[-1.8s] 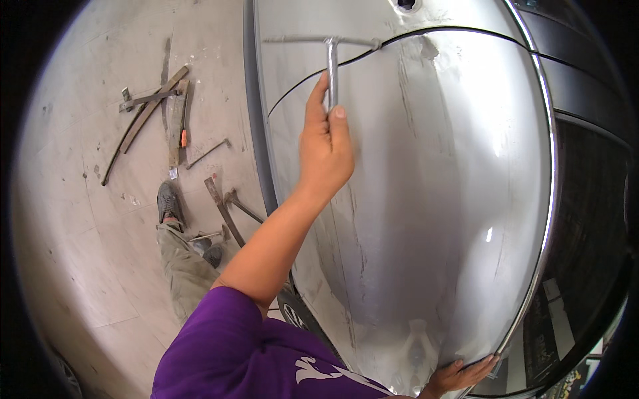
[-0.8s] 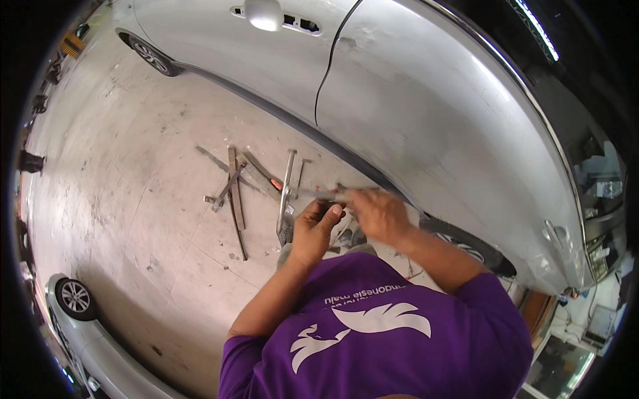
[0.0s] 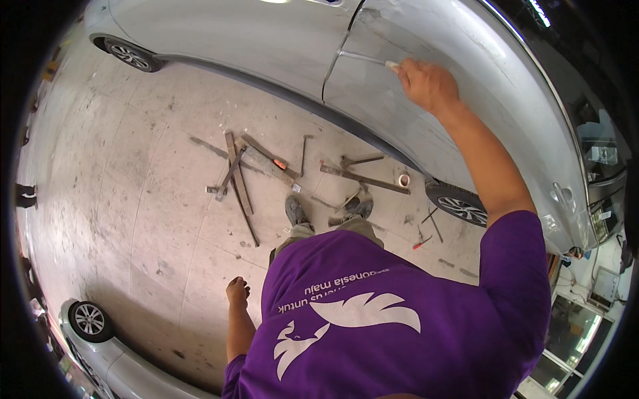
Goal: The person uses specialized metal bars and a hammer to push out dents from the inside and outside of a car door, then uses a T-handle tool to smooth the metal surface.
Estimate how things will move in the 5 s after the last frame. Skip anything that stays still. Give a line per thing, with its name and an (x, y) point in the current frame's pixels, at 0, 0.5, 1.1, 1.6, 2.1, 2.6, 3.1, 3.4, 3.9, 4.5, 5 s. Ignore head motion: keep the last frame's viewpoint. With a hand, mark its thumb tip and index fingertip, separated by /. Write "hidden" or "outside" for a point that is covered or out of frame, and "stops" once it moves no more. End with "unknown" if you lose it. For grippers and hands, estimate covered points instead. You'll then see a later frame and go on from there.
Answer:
T-shaped metal body hammer: (363, 58) (360, 55) (361, 76) (361, 65) (356, 68) (353, 68) (355, 67) (365, 41) (368, 49) (356, 64) (358, 64)
left hand: (240, 277)/(242, 277) (237, 259)/(238, 258) (237, 266)/(238, 265) (233, 262)/(234, 261) (232, 261)/(233, 260) (233, 261)/(234, 261) (232, 259)/(232, 259) (232, 257)/(233, 257) (235, 264)/(236, 264) (233, 257)/(234, 256) (237, 259)/(237, 260)
right hand: (399, 71)/(410, 72) (395, 67)/(408, 68) (398, 70)/(412, 72) (396, 65)/(412, 68) (392, 66)/(409, 70) (387, 67)/(406, 73) (388, 69)/(406, 73) (391, 56)/(409, 66) (399, 60)/(417, 70) (391, 62)/(411, 70) (390, 67)/(410, 74)

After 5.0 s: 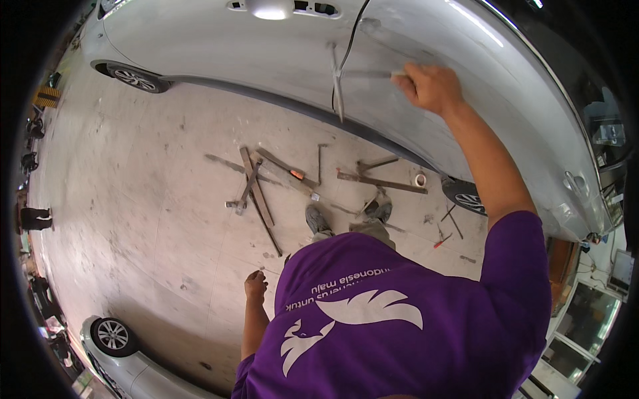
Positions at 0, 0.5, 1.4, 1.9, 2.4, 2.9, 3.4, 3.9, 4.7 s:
T-shaped metal body hammer: (364, 74) (364, 87) (374, 80) (364, 66) (373, 48) (359, 52) (375, 38) (370, 44) (281, 184)
left hand: (261, 272)/(261, 272) (262, 273)/(263, 273) (262, 271)/(263, 271) (259, 271)/(260, 271) (256, 269)/(257, 268) (257, 269)/(257, 268) (258, 271)/(259, 270) (257, 265)/(258, 264) (291, 192)/(294, 198)
right hand: (395, 75)/(416, 79) (393, 82)/(414, 83) (401, 84)/(419, 89) (396, 73)/(416, 79) (405, 59)/(424, 70) (396, 55)/(414, 67) (403, 52)/(420, 65) (399, 61)/(415, 74) (461, 181)/(461, 176)

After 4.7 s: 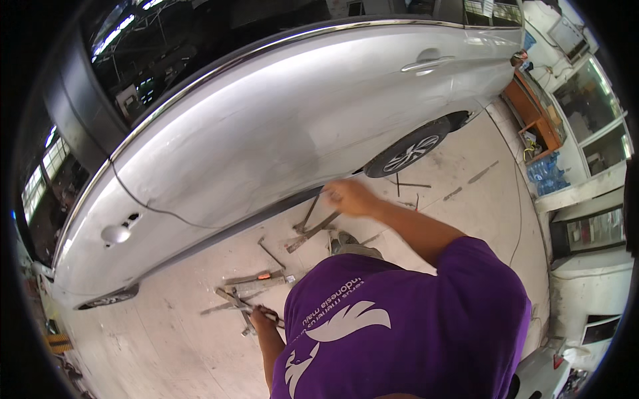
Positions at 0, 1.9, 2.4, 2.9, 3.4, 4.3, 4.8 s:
T-shaped metal body hammer: (243, 306) (369, 357) (383, 368) (374, 368) (376, 366) (365, 343) (385, 358)
silver rear car door: (275, 115) (353, 161) (286, 104) (275, 99) (286, 96) (303, 116) (278, 99)
left hand: (254, 304)/(259, 306) (373, 352)/(376, 351) (393, 362)/(391, 363) (384, 363)/(384, 364) (382, 361)/(386, 362) (372, 340)/(379, 341) (393, 351)/(396, 352)
right hand: (325, 201)/(327, 192) (452, 178)/(467, 171) (414, 92)/(417, 66) (406, 67)/(408, 50) (423, 88)/(430, 71) (447, 142)/(456, 126) (409, 78)/(408, 53)

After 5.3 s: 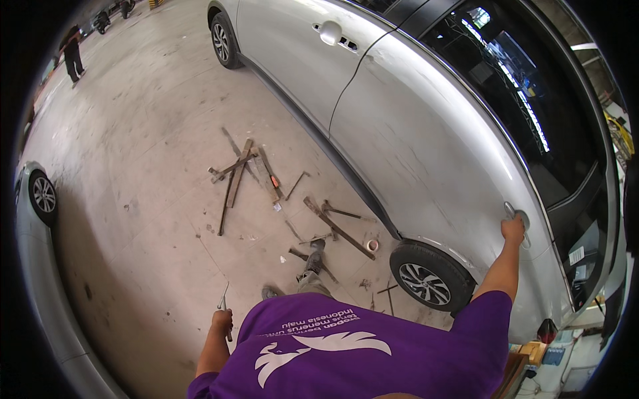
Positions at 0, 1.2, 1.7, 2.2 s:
T-shaped metal body hammer: (223, 304) (227, 302) (226, 304) (238, 321)
silver rear car door: (444, 148) (442, 185) (445, 180) (449, 235)
left hand: (229, 311)/(231, 317) (232, 310)/(231, 314) (232, 312)/(232, 316) (244, 327)/(244, 332)
right hand: (506, 222)/(517, 214) (531, 311)/(551, 319) (530, 321)/(530, 310) (515, 350)/(512, 323)

